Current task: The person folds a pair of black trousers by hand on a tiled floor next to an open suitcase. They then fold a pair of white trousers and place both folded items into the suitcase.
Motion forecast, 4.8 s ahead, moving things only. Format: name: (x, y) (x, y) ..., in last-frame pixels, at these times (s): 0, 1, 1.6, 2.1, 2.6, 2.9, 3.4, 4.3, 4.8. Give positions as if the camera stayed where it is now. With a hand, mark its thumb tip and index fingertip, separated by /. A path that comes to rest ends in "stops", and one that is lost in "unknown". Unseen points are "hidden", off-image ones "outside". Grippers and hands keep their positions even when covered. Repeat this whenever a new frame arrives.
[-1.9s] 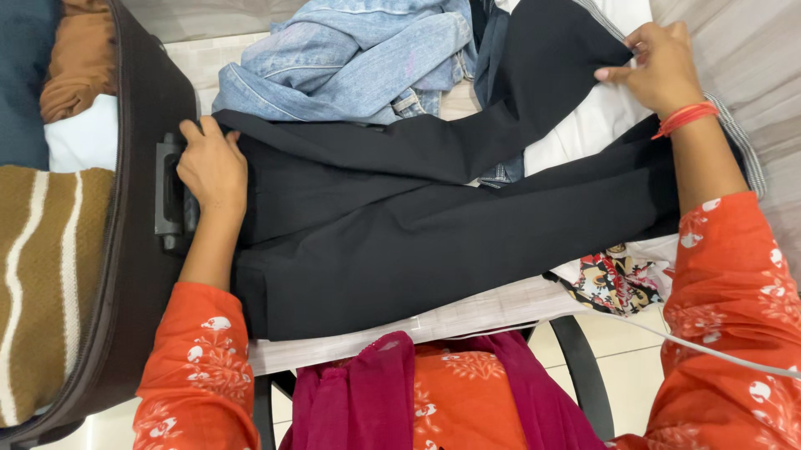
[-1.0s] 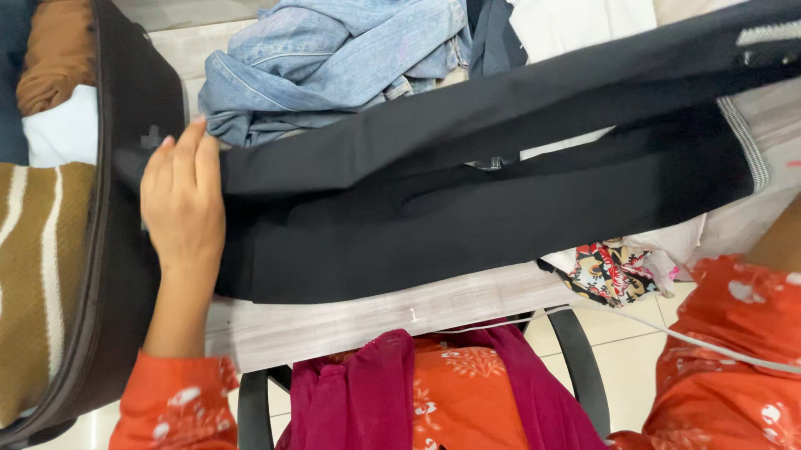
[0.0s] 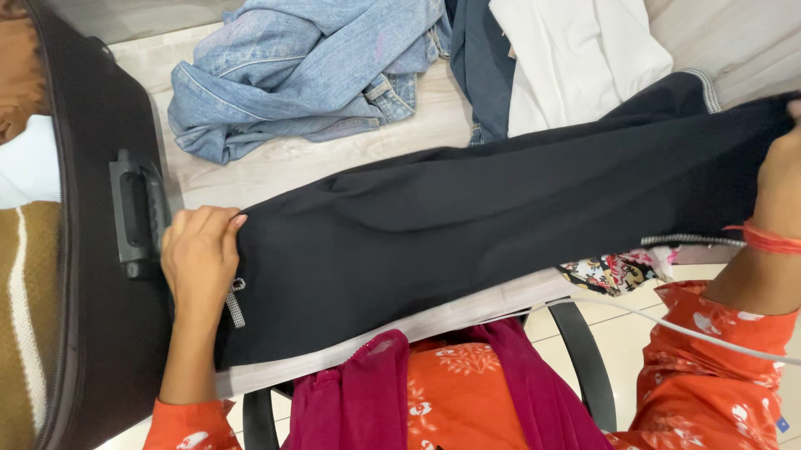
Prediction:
black trousers with checked trim: (482, 219) (470, 166) (465, 149) (472, 147) (338, 211) (337, 217) (339, 220) (350, 216) (346, 215)
left hand: (241, 218)/(235, 218) (333, 240)/(312, 194) (422, 224)/(427, 186) (486, 208)/(492, 115) (236, 193)/(287, 189) (300, 239)/(266, 200) (300, 245)/(279, 198) (295, 232)/(285, 201) (298, 233)/(283, 206)
right hand: (704, 134)/(754, 114) (704, 69)/(730, 59) (716, 19)/(727, 12) outside (399, 221)/(394, 150) (422, 229)/(428, 164) (383, 156)/(397, 149) (386, 222)/(380, 171) (439, 246)/(426, 190)

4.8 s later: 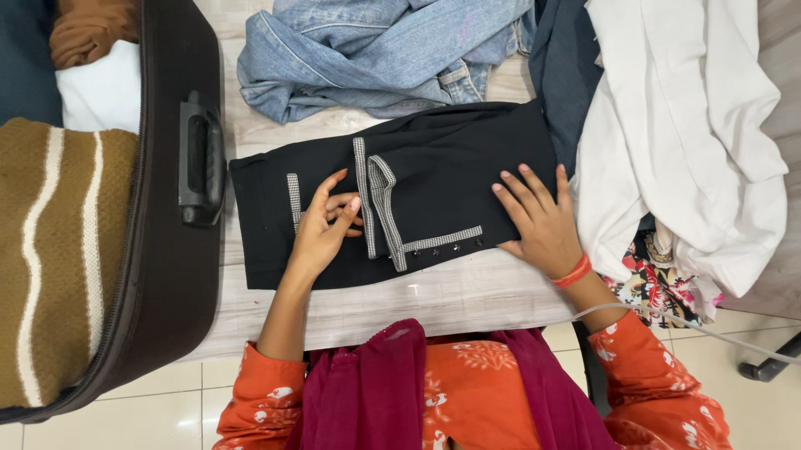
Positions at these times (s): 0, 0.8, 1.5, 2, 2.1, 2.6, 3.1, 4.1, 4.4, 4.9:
black trousers with checked trim: (407, 194) (411, 191) (417, 193) (406, 195) (407, 194) (390, 197) (393, 179) (421, 197) (428, 203) (409, 207)
left hand: (357, 203)/(343, 171) (353, 202)/(344, 172) (350, 205)/(349, 181) (345, 207)/(344, 187) (343, 209)/(341, 188) (292, 297)/(253, 302) (343, 220)/(263, 186) (385, 278)/(388, 259) (387, 291)/(388, 261) (354, 225)/(312, 158)
right hand: (493, 244)/(496, 185) (543, 197)/(528, 155) (511, 263)/(489, 205) (438, 218)/(414, 179) (458, 197)/(446, 154) (401, 240)/(409, 174) (387, 207)/(399, 160) (452, 124)/(481, 101) (483, 156)/(517, 138) (456, 209)/(520, 123)

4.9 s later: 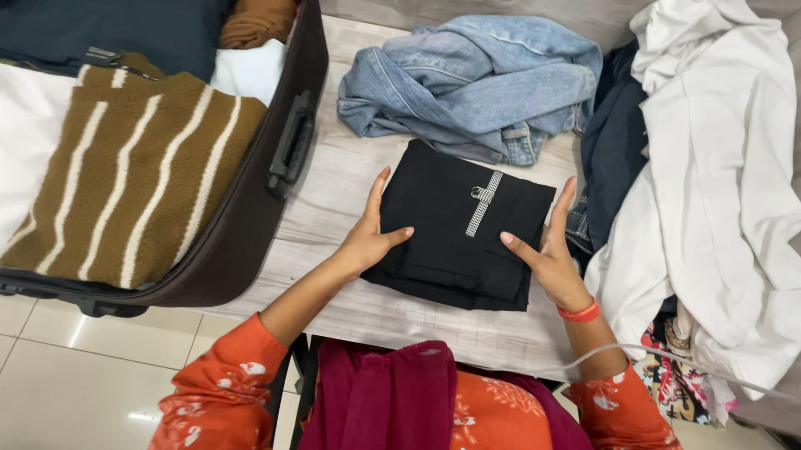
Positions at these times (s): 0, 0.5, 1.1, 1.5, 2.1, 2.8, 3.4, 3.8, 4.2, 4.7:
black trousers with checked trim: (461, 228) hidden outside outside outside outside outside outside stops
white trousers: (707, 200) (707, 200) (707, 200) (707, 200) (707, 200) (707, 200) (707, 200) (707, 200) (707, 200) outside
left hand: (412, 230)/(391, 168) (56, 3)/outside outside outside outside (88, 20)/outside (96, 46)/outside outside (533, 168)/(552, 127) (543, 144)/(552, 113)
right hand: (504, 236)/(571, 175) (310, 67)/outside (69, 16)/outside (64, 26)/(42, 3) (44, 24)/outside (77, 54)/(88, 7) (128, 69)/(128, 31) (448, 128)/(444, 113) (654, 176)/(734, 152) (708, 173)/(728, 153)

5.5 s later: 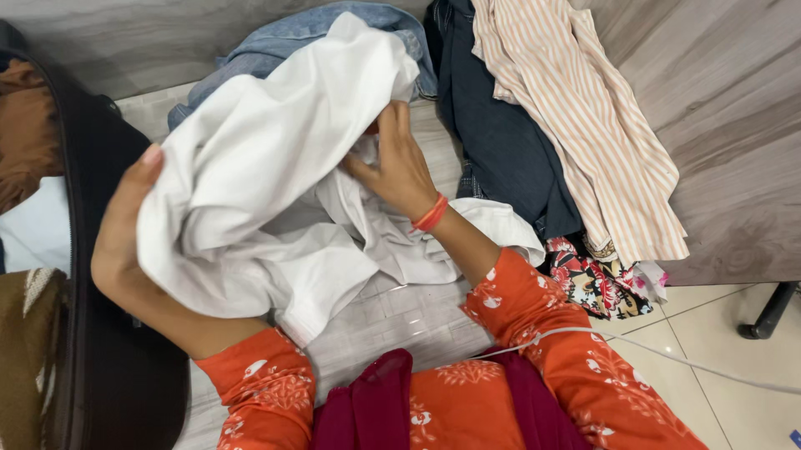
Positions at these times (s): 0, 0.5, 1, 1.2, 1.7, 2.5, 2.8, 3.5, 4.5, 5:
white trousers: (294, 188) (325, 194) (260, 167) (270, 178) (271, 238) (288, 187) (320, 177) (335, 210) (396, 38) (352, 200)
left hand: (149, 170)/(181, 168) (345, 218)/(306, 121) (77, 169)/(87, 147) outside (125, 185)/(22, 164) (6, 168)/(61, 176) (74, 133)/(115, 138) (210, 153)/(226, 161) unknown
right hand: (341, 157)/(359, 108) (376, 144)/(413, 111) (395, 128)/(424, 40) (482, 80)/(517, 55) (453, 114)/(463, 111) (429, 124)/(432, 74) (569, 62)/(581, 60) (402, 116)/(392, 134) (633, 5)/outside (441, 305)/(433, 275)

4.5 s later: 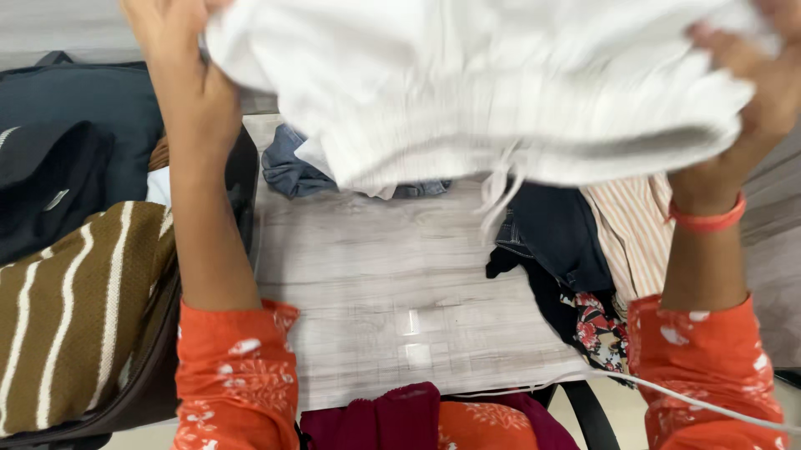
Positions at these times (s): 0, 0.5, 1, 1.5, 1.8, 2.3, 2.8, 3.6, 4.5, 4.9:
white trousers: (482, 87) (409, 215) (373, 254) (375, 259) (379, 262) (395, 267) (419, 269) (368, 235) (376, 224) (398, 268)
right hand: (685, 89)/(695, 69) (470, 329)/(467, 300) (429, 229)/(426, 212) (491, 248)/(512, 232) (425, 262)/(422, 250) (499, 304)/(492, 285) (604, 189)/(625, 185) (404, 287)/(402, 279) (635, 168)/(635, 163) (407, 234)/(389, 208)

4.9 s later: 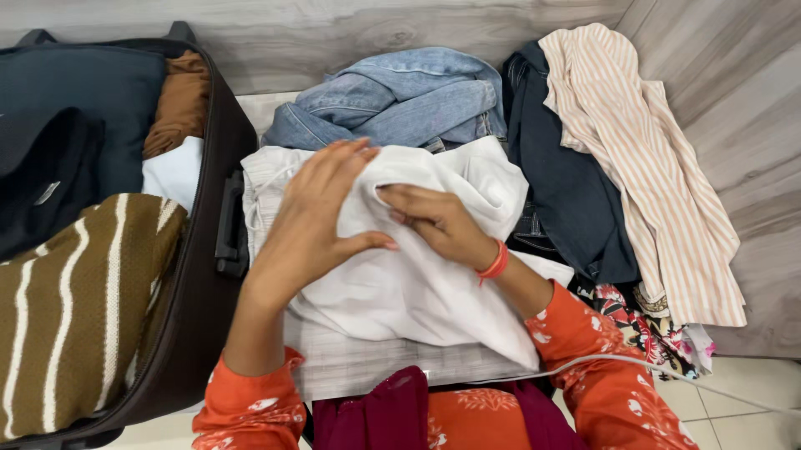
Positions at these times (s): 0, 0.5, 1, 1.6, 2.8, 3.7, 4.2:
white trousers: (394, 250) (381, 241) (296, 251) (293, 256) (314, 246) (318, 254) (370, 245)
left hand: (382, 230)/(362, 156) (254, 169)/(254, 168) (29, 219)/(41, 200) (9, 284)/outside (92, 231)/(55, 214) (37, 234)/(45, 233) (104, 189)/(102, 185)
right hand: (403, 216)/(385, 189) (477, 321)/(474, 298) (431, 310)/(424, 256) (459, 288)/(437, 263) (574, 215)/(572, 216) (541, 209)/(533, 206) (768, 213)/(754, 212)

